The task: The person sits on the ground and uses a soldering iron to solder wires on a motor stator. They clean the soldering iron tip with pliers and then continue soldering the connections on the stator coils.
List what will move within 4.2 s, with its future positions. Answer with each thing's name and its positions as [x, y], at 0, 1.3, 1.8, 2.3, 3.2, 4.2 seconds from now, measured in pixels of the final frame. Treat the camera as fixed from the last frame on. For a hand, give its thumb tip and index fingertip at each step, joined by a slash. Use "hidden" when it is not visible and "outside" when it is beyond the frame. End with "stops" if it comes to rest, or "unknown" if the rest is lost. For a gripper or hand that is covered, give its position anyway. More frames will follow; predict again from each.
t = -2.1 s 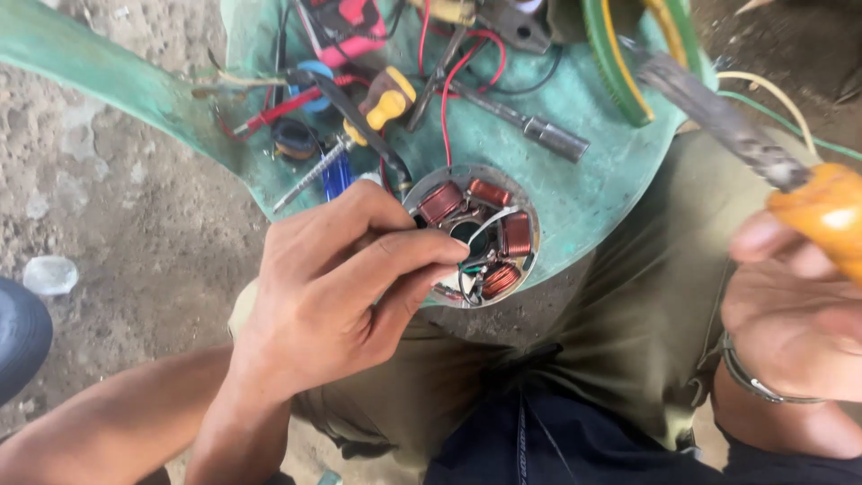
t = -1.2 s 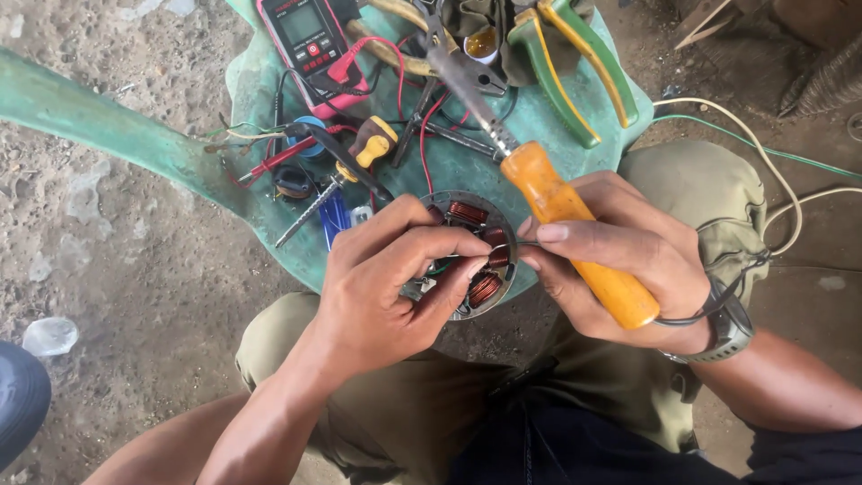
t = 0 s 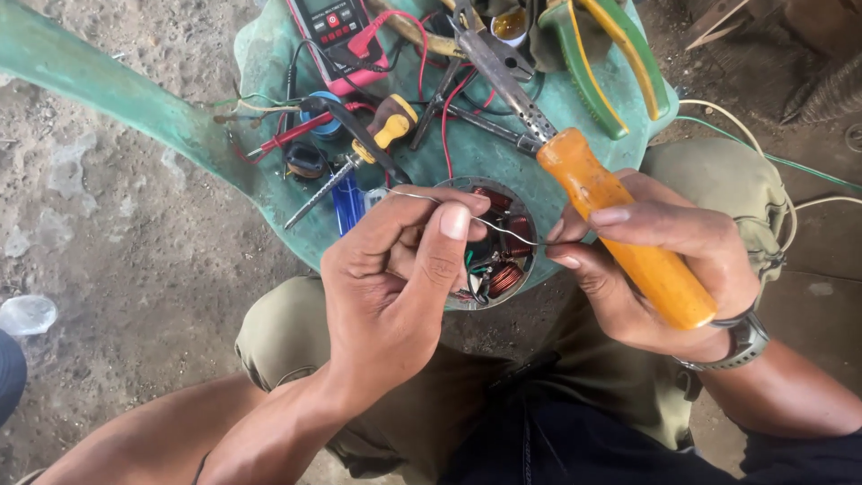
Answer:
orange-handled soldering iron: [570, 159] [768, 139] [731, 209] [679, 262] [614, 142] hidden
thin silver solder wire: [471, 217] [317, 182] [379, 222] [414, 218] [392, 212] [219, 228]
left hand: [454, 219]/[474, 225] [353, 205]/[347, 183] [435, 240]/[435, 229] [478, 237]/[474, 228] [456, 226]/[459, 219] [314, 278]/[293, 280]
right hand: [563, 255]/[603, 226] [858, 238]/[782, 199] [790, 233]/[748, 228] [799, 266]/[758, 251] [685, 64]/[675, 80] outside

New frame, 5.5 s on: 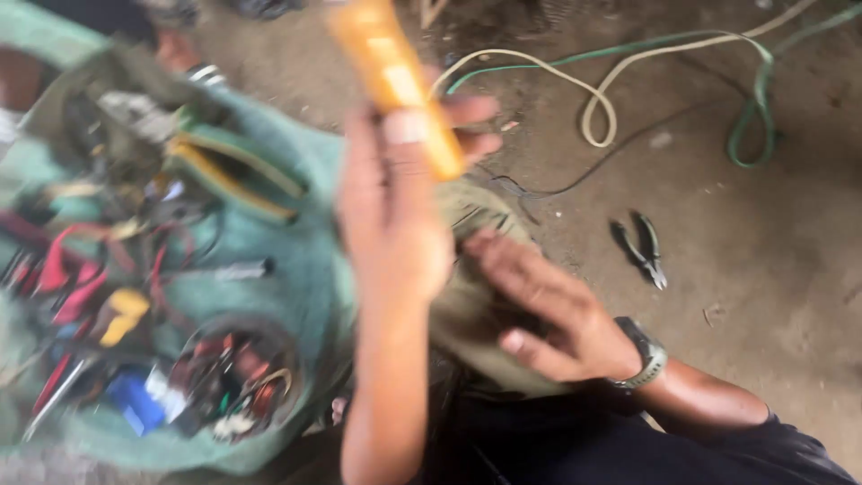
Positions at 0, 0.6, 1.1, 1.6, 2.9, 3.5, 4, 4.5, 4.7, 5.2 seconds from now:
orange-handled soldering iron: [384, 67] outside [507, 33] [542, 75] [511, 115] [509, 113] [494, 117] [501, 122] stops
black and green cutting pliers: [645, 255] [645, 255] [653, 248] [661, 242] [643, 46] [605, 79] [590, 79] [604, 101] [597, 105] [581, 106]
left hand: [424, 122]/[447, 87] [328, 0]/outside [497, 81]/[502, 82] [527, 113]/[530, 112] [497, 131]/[519, 140] [501, 131]/[513, 143] [497, 137]/[491, 138] [507, 142]/[490, 142] stops
right hand: [524, 322]/[513, 243] [727, 161]/[714, 154] [664, 203]/[662, 196] [657, 252]/[671, 247] [656, 96]/[641, 111] [588, 125]/[606, 115] [616, 115]/[608, 104] [576, 109]/[621, 71] [568, 107]/[610, 88] [564, 101]/[610, 78]

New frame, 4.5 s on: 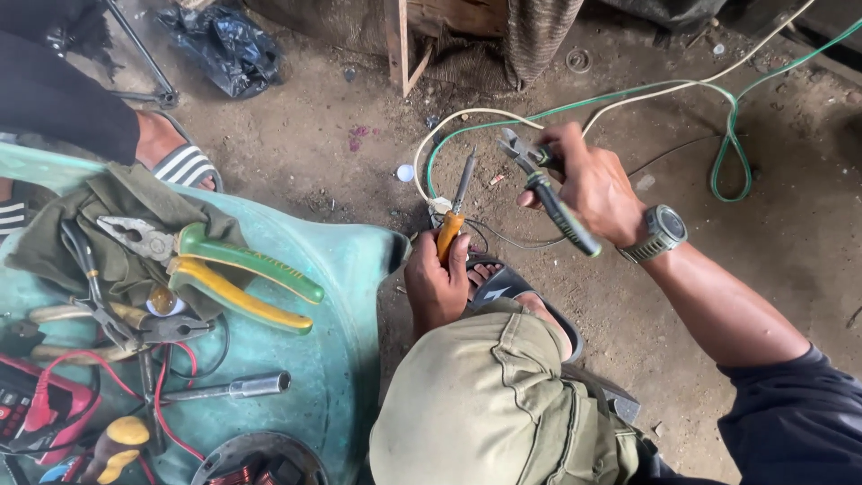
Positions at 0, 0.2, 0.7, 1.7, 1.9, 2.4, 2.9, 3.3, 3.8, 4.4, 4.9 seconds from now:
black and green cutting pliers: [543, 185] [538, 190] [524, 187] [520, 171] [524, 150] [527, 153] [536, 175] [533, 153] [527, 183] [535, 176] [544, 174]
left hand: [464, 237]/[448, 237] [469, 239]/[449, 237] [467, 238]/[448, 237] [462, 236]/[446, 236] [463, 237]/[451, 238] [468, 240]/[457, 240] [445, 236]/[452, 236] [448, 243]/[465, 247] [450, 247]/[473, 254] [453, 247]/[478, 259] [452, 245]/[482, 257]
right hand: [520, 197]/[551, 155] [512, 198]/[546, 171] [508, 186]/[543, 157] [493, 179]/[529, 157] [501, 170]/[533, 151] [504, 171]/[532, 155] [516, 186]/[540, 168] [510, 177]/[534, 152] [511, 182]/[529, 154] [519, 179]/[537, 151] [525, 185]/[544, 152]

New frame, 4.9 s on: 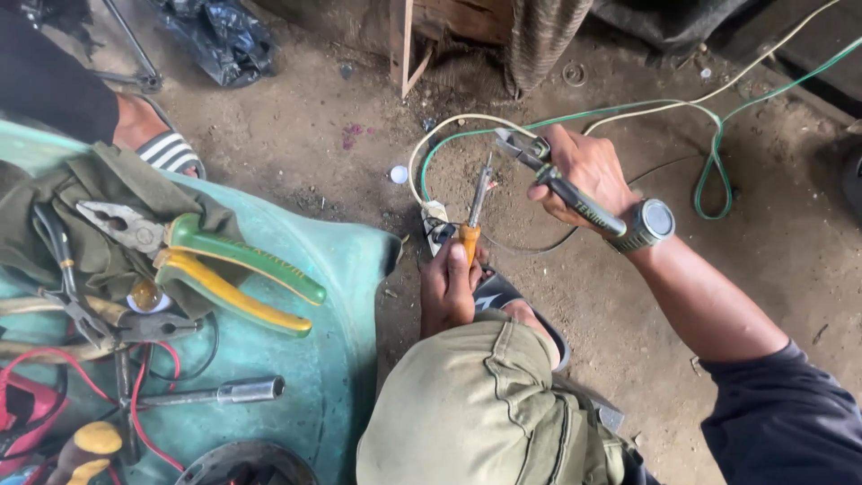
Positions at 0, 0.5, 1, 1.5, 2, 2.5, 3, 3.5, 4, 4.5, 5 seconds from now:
black and green cutting pliers: [552, 176] [541, 195] [556, 152] [550, 178] [544, 184] [550, 185] [555, 149] [552, 182] [555, 158] [557, 181] [553, 177]
left hand: [457, 245]/[486, 258] [467, 244]/[481, 251] [463, 246]/[483, 255] [464, 244]/[482, 251] [481, 248]/[467, 249] [485, 251]/[471, 254] [486, 252]/[472, 254] [483, 252]/[471, 256] [487, 256]/[474, 259] [475, 247]/[481, 249] [472, 249]/[481, 254]
right hand: [532, 187]/[549, 155] [519, 204]/[546, 167] [532, 174]/[558, 150] [531, 186]/[557, 162] [523, 195]/[547, 166] [534, 187]/[553, 157] [534, 170]/[555, 147] [533, 192]/[550, 164] [537, 175]/[557, 155] [536, 194]/[555, 163] [534, 183]/[548, 157]

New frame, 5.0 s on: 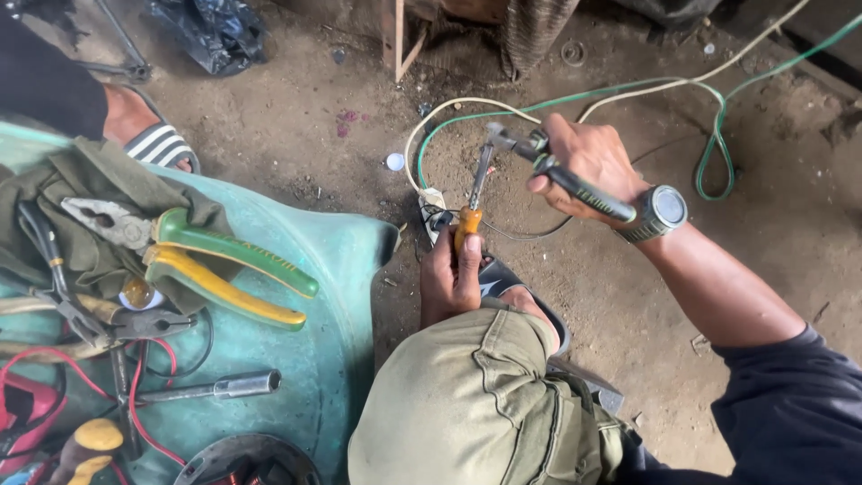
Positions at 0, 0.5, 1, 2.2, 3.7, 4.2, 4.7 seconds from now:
black and green cutting pliers: [552, 168] [544, 160] [547, 147] [549, 159] [564, 130] [559, 132] [562, 182]
left hand: [470, 241]/[480, 246] [472, 240]/[470, 238] [470, 239]/[465, 234] [473, 238]/[461, 233] [476, 240]/[467, 235] [479, 249]/[482, 254] [479, 249]/[492, 257]
right hand: [533, 174]/[548, 147] [526, 171]/[550, 148] [529, 162]/[556, 143] [529, 169]/[552, 147] [542, 150]/[560, 138] [540, 149]/[558, 132] [541, 194]/[558, 160]

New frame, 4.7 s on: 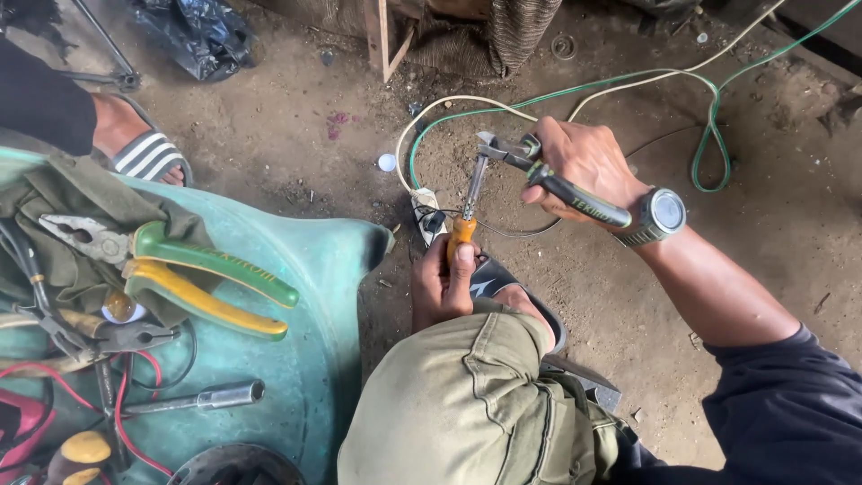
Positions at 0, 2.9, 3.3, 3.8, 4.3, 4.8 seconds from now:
orange-handled soldering iron: [463, 225] [439, 334] [366, 409] [358, 431] [352, 453] [342, 466]
left hand: [462, 248]/[477, 256] outside outside outside outside outside
right hand: [524, 190]/[542, 153] [471, 349]/[474, 329] [397, 431]/[394, 351] [398, 434]/[396, 396] [402, 463]/[392, 430] [405, 465]/[377, 481]

